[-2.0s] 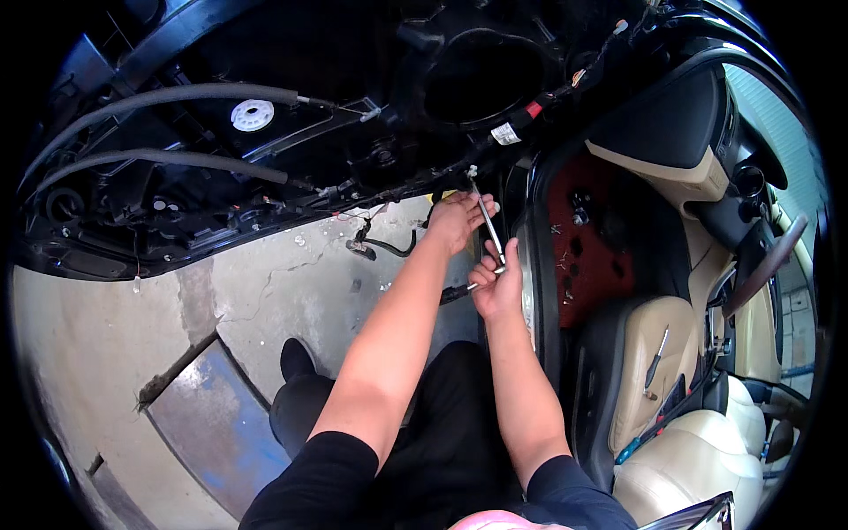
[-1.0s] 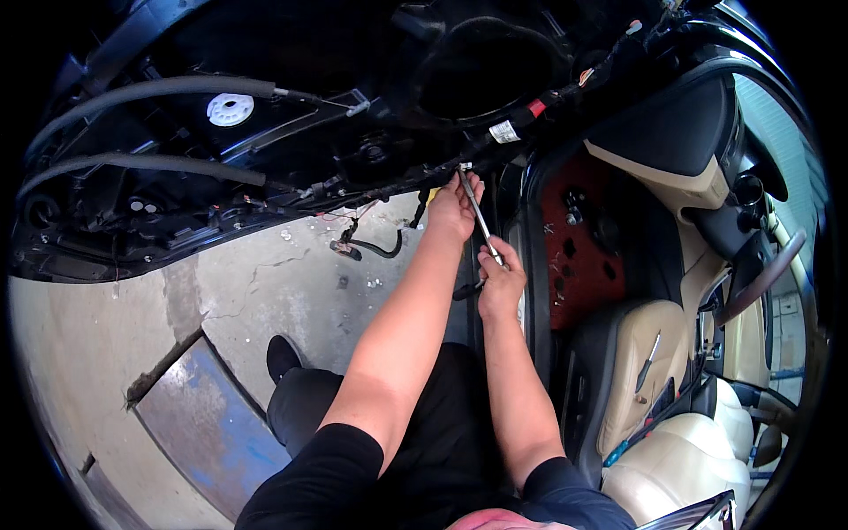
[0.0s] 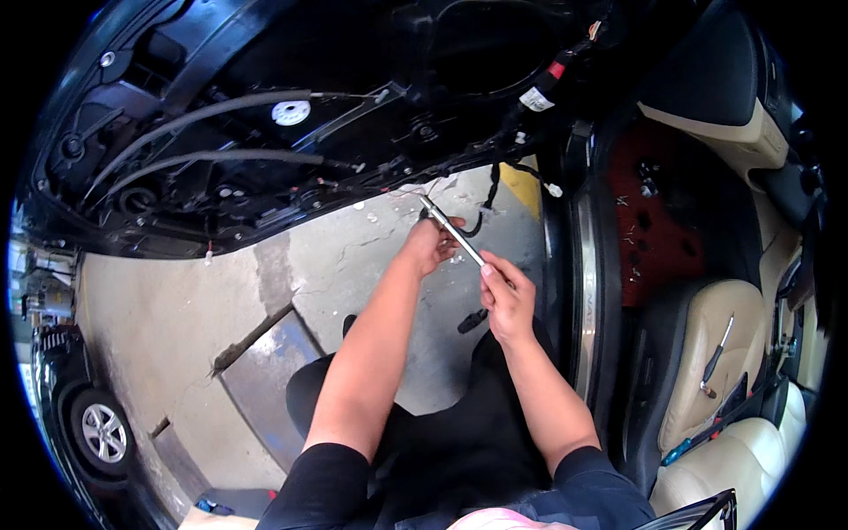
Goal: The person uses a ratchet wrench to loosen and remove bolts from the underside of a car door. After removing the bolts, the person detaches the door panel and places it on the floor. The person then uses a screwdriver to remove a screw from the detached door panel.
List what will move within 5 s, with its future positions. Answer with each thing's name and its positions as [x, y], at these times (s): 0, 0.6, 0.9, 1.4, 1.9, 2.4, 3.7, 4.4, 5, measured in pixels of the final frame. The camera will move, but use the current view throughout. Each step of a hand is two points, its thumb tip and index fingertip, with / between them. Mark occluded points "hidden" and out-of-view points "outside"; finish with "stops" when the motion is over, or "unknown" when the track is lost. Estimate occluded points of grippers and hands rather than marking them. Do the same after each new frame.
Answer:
ratchet wrench with long extension and black grip: [474, 257] [447, 233] [437, 231] [437, 247] [446, 256] [440, 238] [448, 250] [442, 243] [470, 255]
small silver bolt: hidden [409, 171] hidden hidden hidden hidden [424, 185] hidden hidden
left hand: [451, 224]/[461, 224] [411, 195]/[407, 199] [411, 201]/[409, 211] [435, 216]/[431, 232] [438, 212]/[446, 218] [439, 211]/[440, 218] [423, 188]/[428, 195] [416, 169]/[420, 177] [408, 173]/[419, 174]
right hand: [485, 269]/[482, 256] [452, 242]/[452, 231] [442, 242]/[442, 233] [436, 250]/[451, 230] [457, 241]/[439, 233] [446, 242]/[459, 222] [446, 248]/[449, 241] [437, 255]/[445, 242] [467, 272]/[475, 258]

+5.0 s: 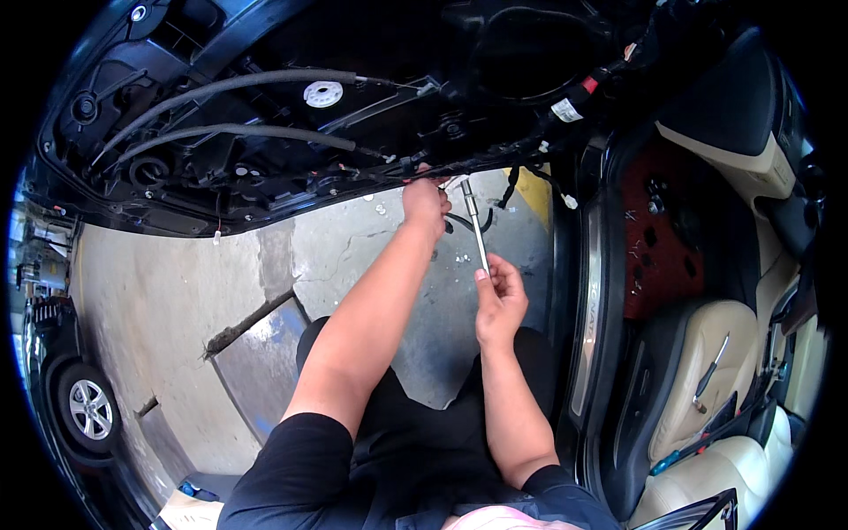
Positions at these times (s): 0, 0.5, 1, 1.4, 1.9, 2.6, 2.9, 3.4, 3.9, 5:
ratchet wrench with long extension and black grip: [482, 254] [487, 259] [410, 273] [369, 253] [366, 257] [356, 266] [362, 277] [373, 275] [364, 278] [367, 277]
left hand: [426, 169]/[436, 170] [434, 184]/[436, 180] [363, 213]/[387, 218] [339, 199]/[357, 198] [344, 201]/[362, 202] [353, 247]/[360, 260] [363, 242]/[373, 254] [367, 233]/[373, 242] [359, 229]/[367, 236] [351, 199]/[363, 207]
right hand: [478, 271]/[487, 258] [488, 280]/[492, 265] [420, 285]/[412, 271] [373, 264]/[369, 251] [369, 269]/[369, 254] [345, 280]/[367, 248] [346, 301]/[362, 272] [350, 297]/[356, 287] [354, 293]/[384, 266] [360, 292]/[374, 263]

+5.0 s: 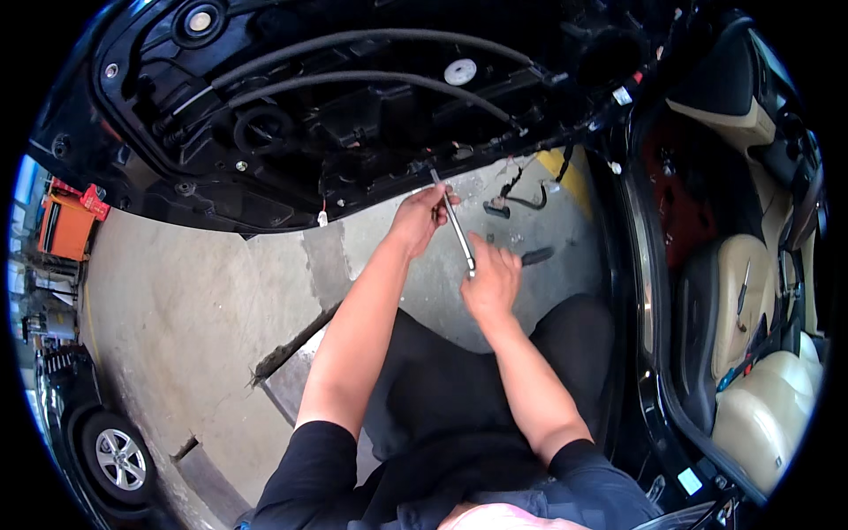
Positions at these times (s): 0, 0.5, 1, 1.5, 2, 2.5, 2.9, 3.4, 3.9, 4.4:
ratchet wrench with long extension and black grip: [466, 252] [473, 248] [468, 252] [476, 249] [478, 250] [583, 245] [640, 262] [609, 267] [579, 253] [413, 262]
small silver bolt: hidden hidden hidden hidden [436, 175] [476, 211] hidden hidden hidden hidden
left hand: [442, 180]/[451, 188] [441, 179]/[450, 186] [442, 179]/[449, 184] [439, 176]/[451, 180] [430, 173]/[441, 178] [474, 199]/[480, 212] [624, 195]/[628, 194] [650, 220]/[654, 217] [553, 209]/[548, 206] [360, 210]/[367, 204]
right hand: [463, 266]/[471, 238] [462, 267]/[464, 241] [470, 255]/[469, 239] [466, 260]/[463, 247] [479, 261]/[483, 246] [570, 255]/[571, 248] [627, 260]/[626, 257] [608, 267]/[604, 265] [577, 271]/[576, 268] [419, 294]/[421, 280]

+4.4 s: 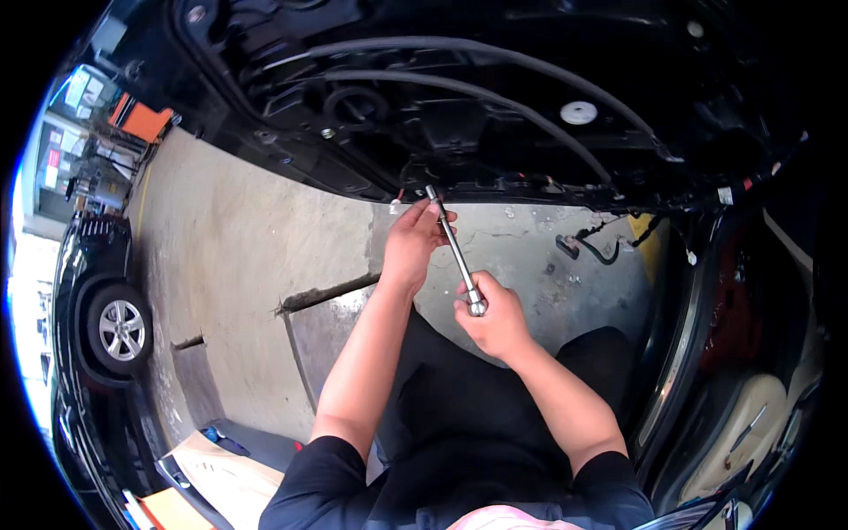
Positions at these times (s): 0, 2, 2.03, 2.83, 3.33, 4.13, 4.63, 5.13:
ratchet wrench with long extension and black grip: [466, 277] [425, 282] [427, 279] [416, 266] [407, 268] [420, 268] [406, 279] [417, 277]
left hand: [436, 209]/[445, 204] [423, 243]/[441, 242] [417, 246]/[436, 243] [418, 285]/[437, 292] [405, 285]/[413, 288] [412, 278]/[429, 288] [392, 279]/[411, 285] [429, 277]/[424, 285]
right hand: [460, 309]/[467, 296] [406, 307]/[416, 291] [406, 306]/[417, 289] [419, 269]/[405, 265] [409, 259]/[398, 262] [423, 249]/[406, 246] [404, 246]/[396, 252] [412, 251]/[415, 252]

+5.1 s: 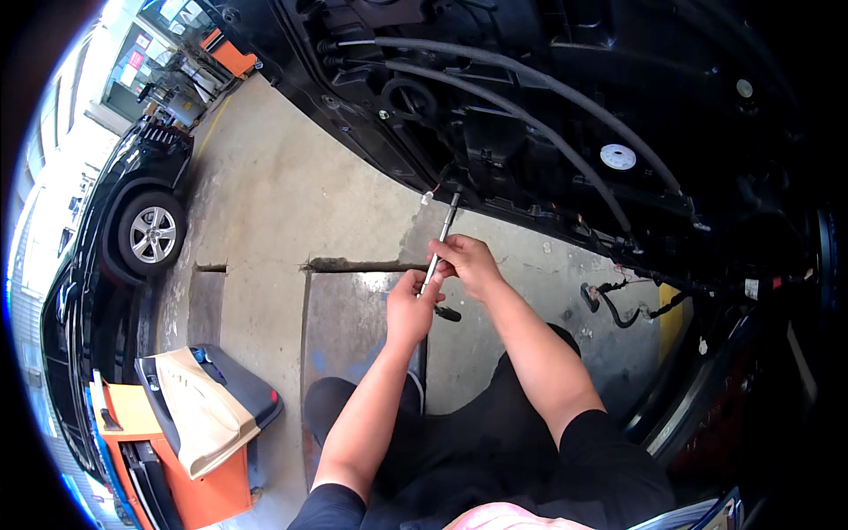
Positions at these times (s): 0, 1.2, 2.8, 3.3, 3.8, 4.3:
ratchet wrench with long extension and black grip: [429, 274] [445, 280] [441, 275] [448, 292] [455, 279] [383, 269]
small silver bolt: hidden hidden hidden hidden [477, 203] [440, 237]
left hand: [439, 277]/[433, 284] [459, 241]/[469, 244] [464, 205]/[462, 211] [472, 208]/[487, 214] [472, 205]/[483, 207] [449, 220]/[455, 225]
right hand: [432, 249]/[436, 251] [411, 322]/[449, 281] [418, 279]/[456, 270] [435, 290]/[455, 286] [448, 283]/[452, 280] [376, 281]/[390, 270]

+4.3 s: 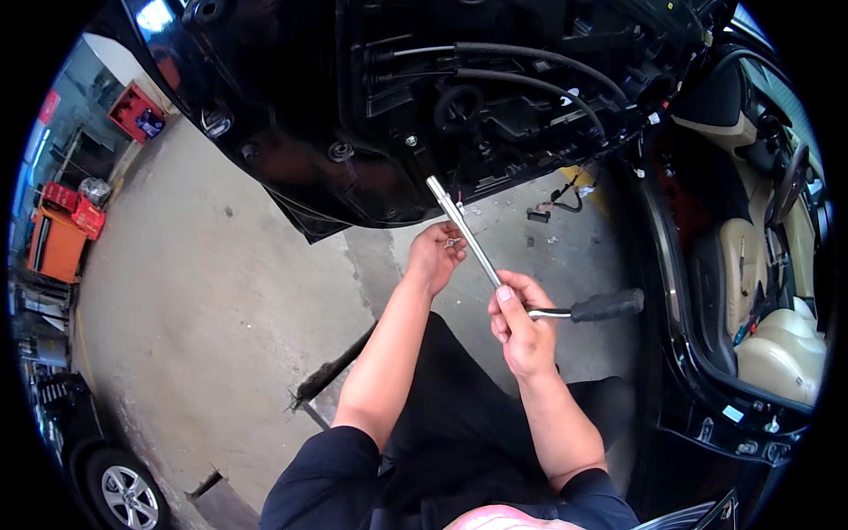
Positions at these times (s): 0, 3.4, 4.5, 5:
ratchet wrench with long extension and black grip: [494, 278] [451, 286] [480, 271] [464, 278]
left hand: [447, 223]/[456, 224] [393, 164]/[424, 172] [401, 166]/[433, 177] [401, 160]/[429, 167]
right hand: [504, 288]/[496, 275] [441, 301]/[446, 302] [454, 304]/[460, 297] [456, 301]/[457, 294]

